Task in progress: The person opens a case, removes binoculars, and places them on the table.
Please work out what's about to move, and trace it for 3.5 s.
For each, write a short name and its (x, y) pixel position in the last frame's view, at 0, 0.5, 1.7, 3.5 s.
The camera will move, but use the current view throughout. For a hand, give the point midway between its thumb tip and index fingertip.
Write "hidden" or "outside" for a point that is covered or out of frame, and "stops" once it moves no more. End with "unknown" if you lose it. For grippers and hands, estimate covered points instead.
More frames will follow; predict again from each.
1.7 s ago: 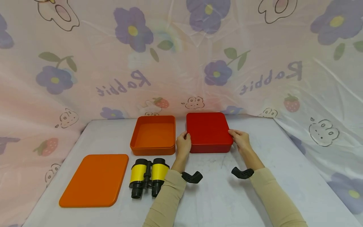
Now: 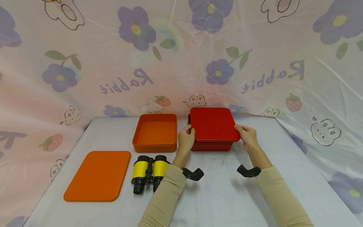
red case lid: (213, 124) (215, 124) (221, 127) (244, 142)
left hand: (194, 127) (196, 127) (201, 131) (223, 148)
right hand: (238, 126) (237, 125) (246, 126) unknown

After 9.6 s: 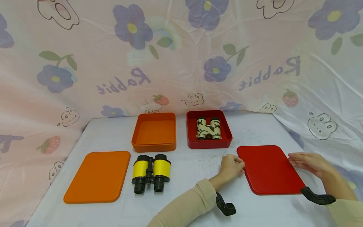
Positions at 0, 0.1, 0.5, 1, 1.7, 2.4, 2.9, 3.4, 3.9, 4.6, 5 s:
left hand: (247, 166) (247, 164) (243, 156) (238, 147) (229, 138) (212, 126) (201, 121) stops

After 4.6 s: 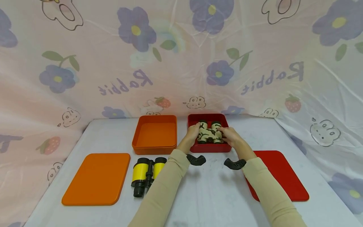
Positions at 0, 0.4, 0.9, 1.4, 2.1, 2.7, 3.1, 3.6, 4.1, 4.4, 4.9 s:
camouflage binoculars: (210, 133) (209, 133) (209, 133) (209, 133) (209, 132) (210, 129) (210, 127) (211, 126) (212, 127) (213, 127) (215, 127)
right hand: (220, 129) (220, 129) (221, 127) (220, 128) (221, 127) (222, 125) (222, 123) (223, 122) (225, 122) stops

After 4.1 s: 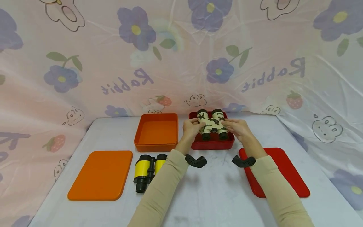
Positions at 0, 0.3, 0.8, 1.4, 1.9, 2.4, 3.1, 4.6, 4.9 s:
camouflage binoculars: (212, 124) (213, 124) (215, 125) (216, 127) (216, 129) (218, 133) (219, 138) (220, 148) (220, 151)
left hand: (204, 121) (205, 121) (206, 121) (206, 123) (206, 125) (208, 129) (209, 134) (209, 145) (209, 148)
right hand: (225, 120) (226, 120) (227, 120) (230, 122) (230, 124) (232, 128) (233, 133) (233, 143) (234, 145)

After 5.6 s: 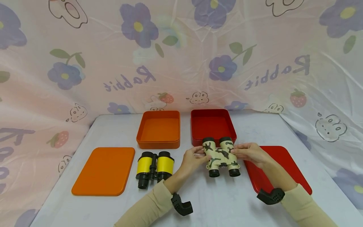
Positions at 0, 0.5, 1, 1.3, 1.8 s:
camouflage binoculars: (221, 156) (220, 161) (219, 166) (219, 167) hidden
left hand: (209, 153) (209, 157) (209, 162) (209, 164) unknown
right hand: (234, 150) (232, 155) (232, 159) (231, 161) unknown

